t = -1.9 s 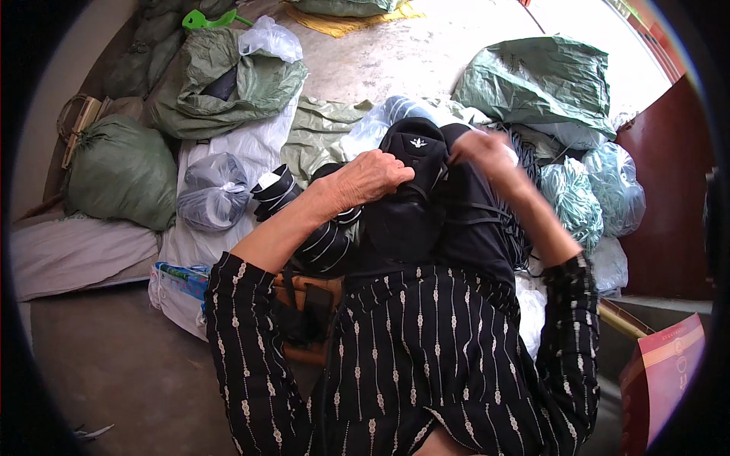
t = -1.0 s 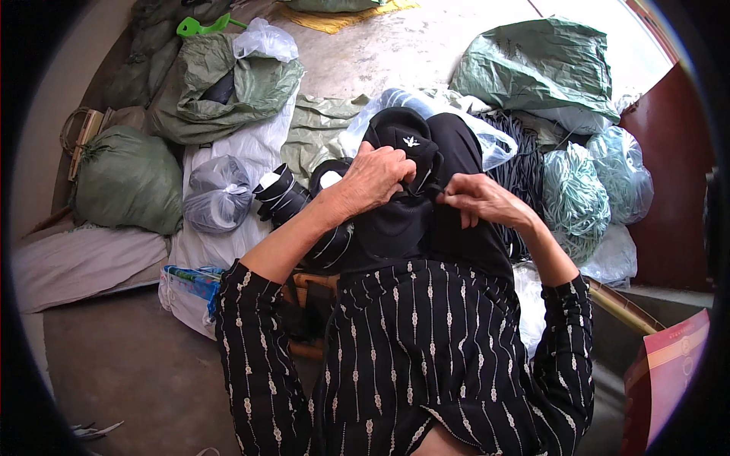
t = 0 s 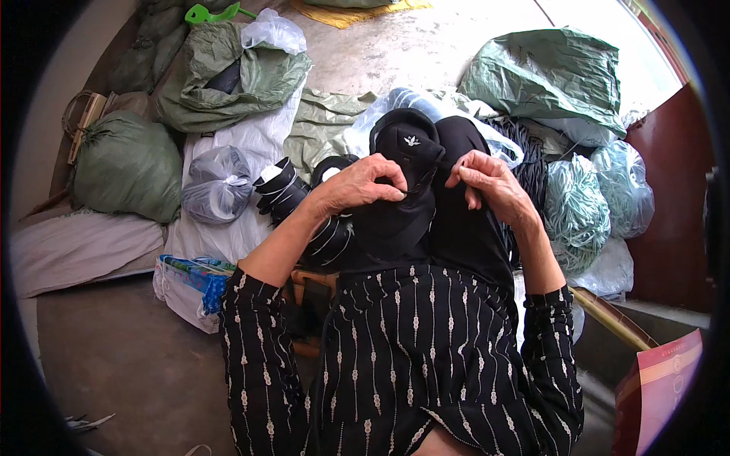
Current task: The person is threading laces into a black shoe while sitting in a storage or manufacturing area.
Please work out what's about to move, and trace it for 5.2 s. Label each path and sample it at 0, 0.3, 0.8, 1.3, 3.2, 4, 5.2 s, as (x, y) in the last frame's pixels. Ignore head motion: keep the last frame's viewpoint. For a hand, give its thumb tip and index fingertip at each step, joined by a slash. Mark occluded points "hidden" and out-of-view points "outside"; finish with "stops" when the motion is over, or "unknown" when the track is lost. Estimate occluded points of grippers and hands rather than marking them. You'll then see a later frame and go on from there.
black shoelace: (424, 182) (427, 181) (440, 169) (442, 177) (507, 179) (369, 164) (418, 179)
left hand: (397, 197)/(398, 191) (405, 194)/(409, 184) (419, 193)/(431, 182) (382, 172)/(384, 166) (451, 197)/(461, 163) (147, 96)/(150, 92) (393, 168)/(392, 164)
right hand: (462, 167)/(456, 172) (455, 163)/(449, 168) (424, 91)/(421, 100) (524, 179)/(520, 184) unknown

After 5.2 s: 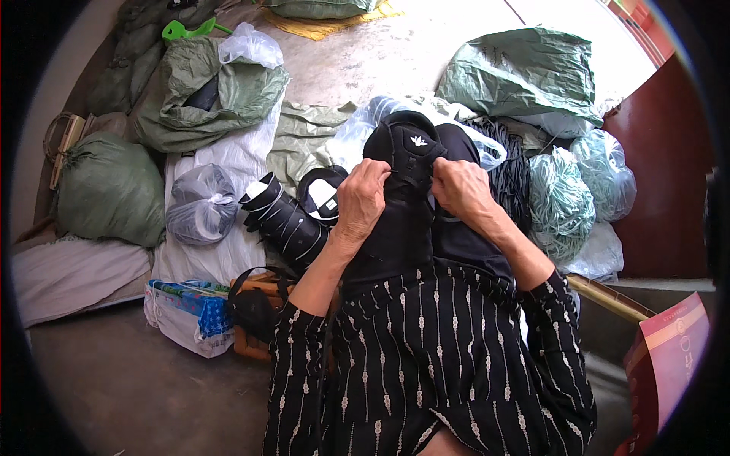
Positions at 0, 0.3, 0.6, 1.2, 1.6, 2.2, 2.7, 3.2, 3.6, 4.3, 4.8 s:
black shoelace: (411, 182) (403, 182) (406, 184) (410, 184) (416, 183) (436, 185) (456, 179) (437, 182) (439, 179) (434, 169) (429, 163)
left hand: (385, 174)/(385, 169) (374, 169)/(371, 164) (380, 162)/(378, 161) (389, 168)/(385, 167) (392, 165)/(389, 164) (399, 178)/(398, 176) (391, 179)/(393, 174) (413, 186)/(416, 184) (419, 180)/(418, 179) (425, 185)/(430, 171) (377, 163)/(380, 152)
right hand: (438, 178)/(442, 175) (435, 175)/(439, 173) (436, 179)/(438, 185) (442, 179)/(441, 163) (441, 190)/(444, 179) (482, 121)/(474, 129) (610, 152)/(606, 150) (465, 171)/(457, 178) (470, 170)/(458, 176) (449, 119)/(433, 118) (491, 163)/(482, 161)

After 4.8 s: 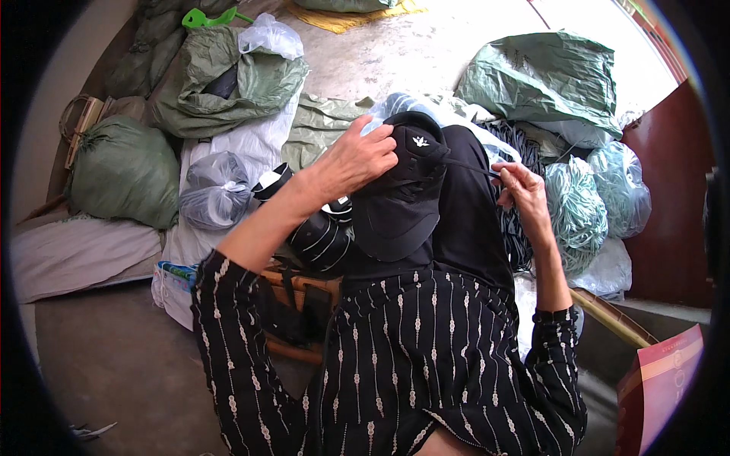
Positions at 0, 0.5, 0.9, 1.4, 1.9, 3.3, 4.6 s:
black shoelace: (439, 165) (415, 174) (413, 174) (417, 173) (460, 158) (411, 180) (421, 175)
left hand: (386, 162)/(389, 152) (383, 158)/(374, 156) (385, 162)/(381, 160) (438, 146)/(436, 152) (435, 137)/(441, 146) (358, 68)/(364, 56) (432, 150)/(426, 149)
right hand: (502, 169)/(493, 166) (463, 189)/(455, 179) (459, 193)/(451, 188) (433, 164)/(423, 162) (611, 134)/(608, 125) (540, 187)/(534, 185) (430, 181)/(434, 180)

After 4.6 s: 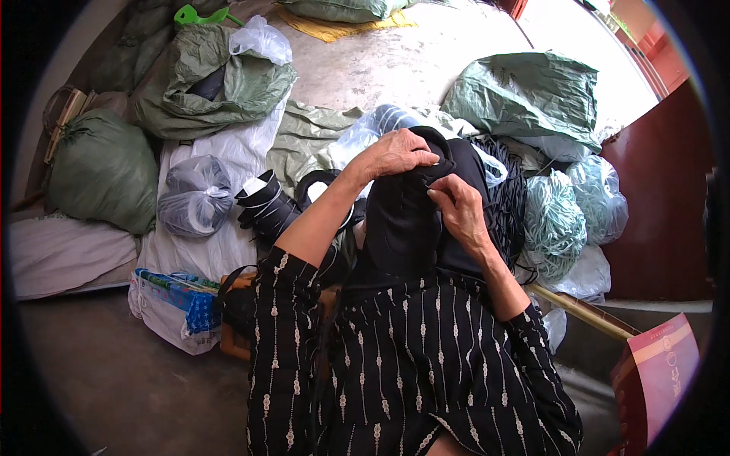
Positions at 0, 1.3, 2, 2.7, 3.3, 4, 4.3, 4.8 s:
black shoelace: (422, 185) (418, 185) (414, 180) (416, 187) (376, 166) (369, 161) (364, 170) (403, 182)
left hand: (435, 160)/(426, 160) (433, 154)/(423, 159) (419, 152)/(425, 137) (419, 181)/(422, 159) (269, 138)/(283, 137) (224, 56)/(230, 51) (153, 118)/(163, 117) (391, 164)/(394, 152)
right hand: (432, 191)/(435, 189) (417, 181)/(428, 182) (421, 176)/(430, 171) (427, 140)/(435, 115) (503, 387)/(458, 390) (443, 165)/(441, 149) (427, 160)/(423, 150) (429, 149)/(420, 145)

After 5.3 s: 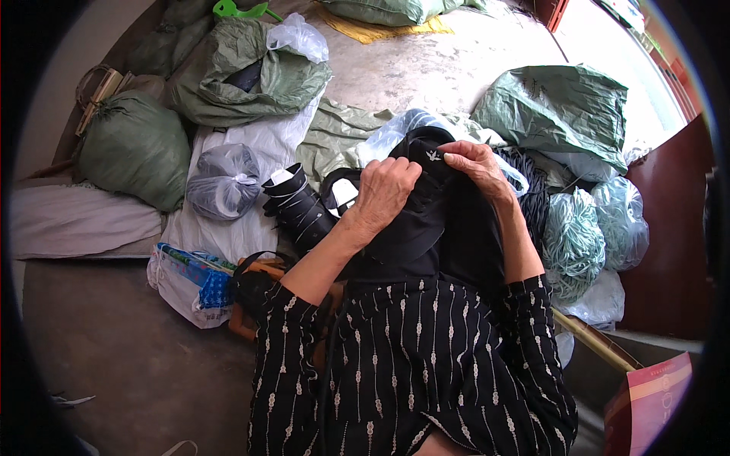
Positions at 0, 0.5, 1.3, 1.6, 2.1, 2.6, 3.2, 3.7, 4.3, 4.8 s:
black shoelace: (420, 188) (424, 185) (428, 185) (436, 179) (435, 182) (436, 183) (424, 178) stops
left hand: (408, 173)/(405, 176) (416, 176)/(423, 167) (424, 176)/(425, 160) (402, 181)/(408, 168) (379, 159)/(392, 145) (395, 174)/(392, 171) (274, 129)/(288, 128) (276, 141)/(286, 140) (216, 137)/(223, 127) (391, 143)/(399, 132)
right hand: (446, 157)/(440, 153) (446, 159)/(440, 154) (434, 188)/(443, 184) (507, 190)/(506, 194) (539, 199)/(527, 198) (524, 197)/(516, 185) (594, 252)/(590, 244) (584, 249)/(582, 242) (587, 264)/(585, 258) (514, 198)/(510, 193)

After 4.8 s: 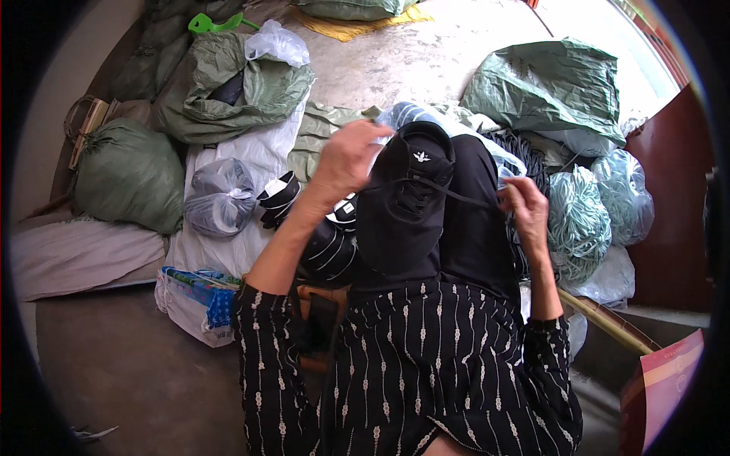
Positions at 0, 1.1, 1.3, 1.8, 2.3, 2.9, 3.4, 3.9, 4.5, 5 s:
left hand: (376, 146)/(383, 133) (395, 183)/(404, 172) (392, 184)/(405, 175) (399, 182)/(401, 174) (406, 165)/(407, 171) (323, 116)/(330, 113) (213, 112)/(220, 105) (386, 155)/(384, 150) (390, 180)/(385, 178) (391, 186)/(387, 181)
right hand: (511, 187)/(507, 182) (466, 179)/(463, 172) (459, 191)/(464, 179) (450, 193)/(448, 200) (500, 182)/(497, 183) (589, 243)/(587, 230) (590, 244)/(591, 232) (544, 208)/(544, 201) (454, 196)/(455, 198) (457, 187)/(454, 196)

